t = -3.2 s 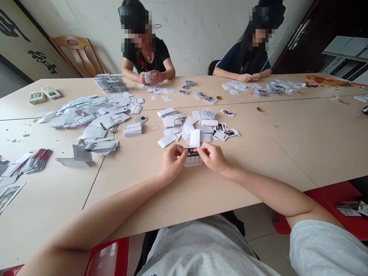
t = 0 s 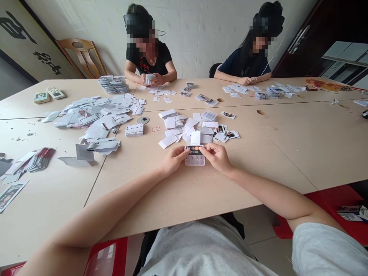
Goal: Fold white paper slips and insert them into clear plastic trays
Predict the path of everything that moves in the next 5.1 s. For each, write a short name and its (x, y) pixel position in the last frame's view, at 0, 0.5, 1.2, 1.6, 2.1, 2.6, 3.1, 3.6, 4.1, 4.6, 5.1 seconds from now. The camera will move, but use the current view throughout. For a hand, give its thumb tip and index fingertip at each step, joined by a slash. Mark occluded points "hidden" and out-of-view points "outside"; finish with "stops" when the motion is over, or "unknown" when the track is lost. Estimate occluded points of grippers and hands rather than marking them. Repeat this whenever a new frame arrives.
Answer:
left hand: (191, 149)/(192, 155) (191, 150)/(194, 155) (190, 150)/(196, 151) (194, 154)/(195, 154) (193, 156)/(193, 154) (191, 157)/(194, 151) (190, 154)/(189, 150) (189, 151)/(187, 149) (188, 151)/(187, 150) (188, 153)/(189, 150) (190, 154)/(191, 147)
right hand: (202, 149)/(212, 157) (198, 156)/(208, 159) (203, 150)/(207, 148) (201, 151)/(199, 144) (200, 150)/(199, 147) (201, 149)/(202, 149) (201, 148)/(201, 149) (201, 149)/(201, 151) stops

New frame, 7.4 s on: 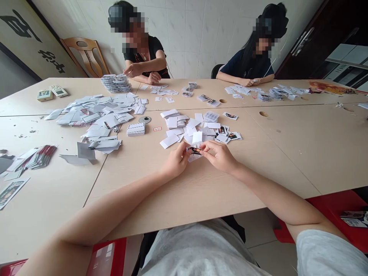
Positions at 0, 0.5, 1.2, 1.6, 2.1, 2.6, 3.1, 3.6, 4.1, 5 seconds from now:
clear plastic tray: (194, 155) (199, 157) (200, 157) (200, 157) (198, 156) (189, 161) (191, 158) (190, 161) (190, 161) (189, 158)
left hand: (191, 151)/(189, 154) (193, 151)/(191, 154) (194, 151)/(192, 154) (194, 151)/(192, 155) (192, 149)/(191, 152) (192, 148)/(188, 153) (193, 148)/(195, 151) (193, 148)/(190, 154) (193, 149)/(191, 155) (187, 143)/(187, 152)
right hand: (202, 152)/(204, 155) (204, 149)/(208, 151) (204, 147)/(210, 152) (204, 147)/(210, 152) (201, 145)/(209, 151) (196, 153)/(193, 159) (199, 149)/(193, 152) (195, 158)/(194, 156) (196, 158)/(194, 157) (197, 152)/(197, 156)

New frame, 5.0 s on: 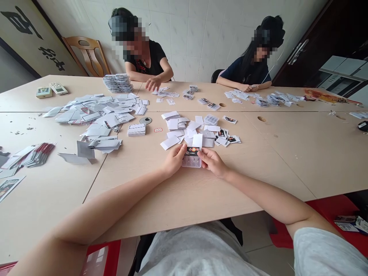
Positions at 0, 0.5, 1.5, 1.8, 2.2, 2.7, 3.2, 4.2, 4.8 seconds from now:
clear plastic tray: (192, 159) (196, 100) stops
clear plastic tray: (211, 120) (211, 120) (202, 159) (202, 165) (202, 168) stops
black printed label: (229, 120) (229, 120) (229, 120) (229, 120) (229, 120) (229, 120) (234, 121) (189, 149) (195, 148)
left hand: (188, 144)/(187, 154) (186, 145)/(188, 147) (196, 158)/(194, 154) (197, 165)/(196, 158) (192, 167)/(200, 166) (192, 167)/(200, 167) (191, 167)/(199, 167) (196, 162)/(196, 161) (194, 157)/(193, 162)
right hand: (198, 154)/(197, 158) (212, 114)/(214, 111) (199, 159)/(202, 158) (209, 149)/(208, 151) (242, 127)/(240, 125) (234, 123)/(234, 122) (235, 126)/(233, 123) (197, 161)/(193, 161) (199, 156)/(198, 157)

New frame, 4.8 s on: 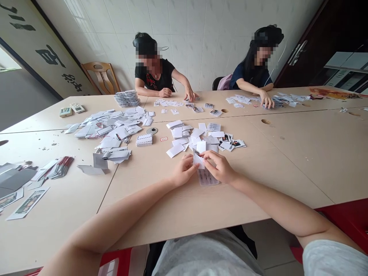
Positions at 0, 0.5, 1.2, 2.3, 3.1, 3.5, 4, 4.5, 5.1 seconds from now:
black printed label: (199, 155) (201, 157) (203, 156) (205, 155) (205, 151) (205, 150) (205, 150) (208, 148) (202, 152)
white backing paper slip: (198, 162) (197, 161) (197, 163) (195, 164) (193, 163) (194, 162) (192, 163) (190, 157) (140, 146)
left hand: (200, 164)/(200, 168) (199, 163)/(201, 165) (198, 165)/(201, 167) (194, 167)/(191, 173) (189, 166)/(187, 170) (191, 168)/(190, 172) (190, 167)/(188, 171) (188, 161)/(193, 161) (195, 157)/(195, 158)
right hand: (205, 162)/(204, 163) (205, 159)/(204, 160) (208, 156)/(209, 160) (211, 152)/(211, 156) (211, 149)/(211, 153) (212, 149)/(211, 150) (211, 149)/(206, 150) (214, 146)/(208, 149) (206, 157)/(204, 155)

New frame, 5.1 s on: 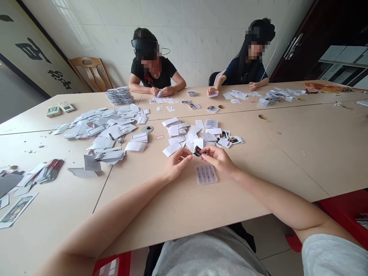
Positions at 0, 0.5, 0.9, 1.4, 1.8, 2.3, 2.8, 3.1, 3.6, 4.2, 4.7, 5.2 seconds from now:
clear plastic tray: (206, 174) (206, 174) (206, 174) (206, 174) (206, 174) (206, 174) (206, 174) (207, 173) (199, 163) (197, 158) stops
black printed label: (198, 152) (194, 160) (187, 153) (194, 158) (196, 157) (195, 157) (198, 154) (212, 146) (203, 155) (202, 154) (199, 155) (197, 156)
left hand: (192, 156)/(192, 157) (193, 159)/(189, 163) (189, 153)/(185, 161) (196, 159)/(185, 166) (195, 160)/(188, 166) (194, 160)/(189, 165) (197, 165)/(193, 162) (204, 182)/(200, 160) (196, 172)/(196, 155) (194, 168)/(191, 150) (197, 160)/(190, 161) (195, 157)/(189, 159)
right hand: (203, 156)/(201, 154) (201, 167)/(195, 161) (206, 153)/(202, 151) (197, 165)/(207, 166) (202, 156)/(206, 161) (200, 157)/(205, 161) (204, 153)/(208, 157) (209, 145)/(213, 150) (203, 155)/(204, 158) (203, 152)/(205, 157) (199, 156)/(203, 161) (199, 156)/(203, 161)

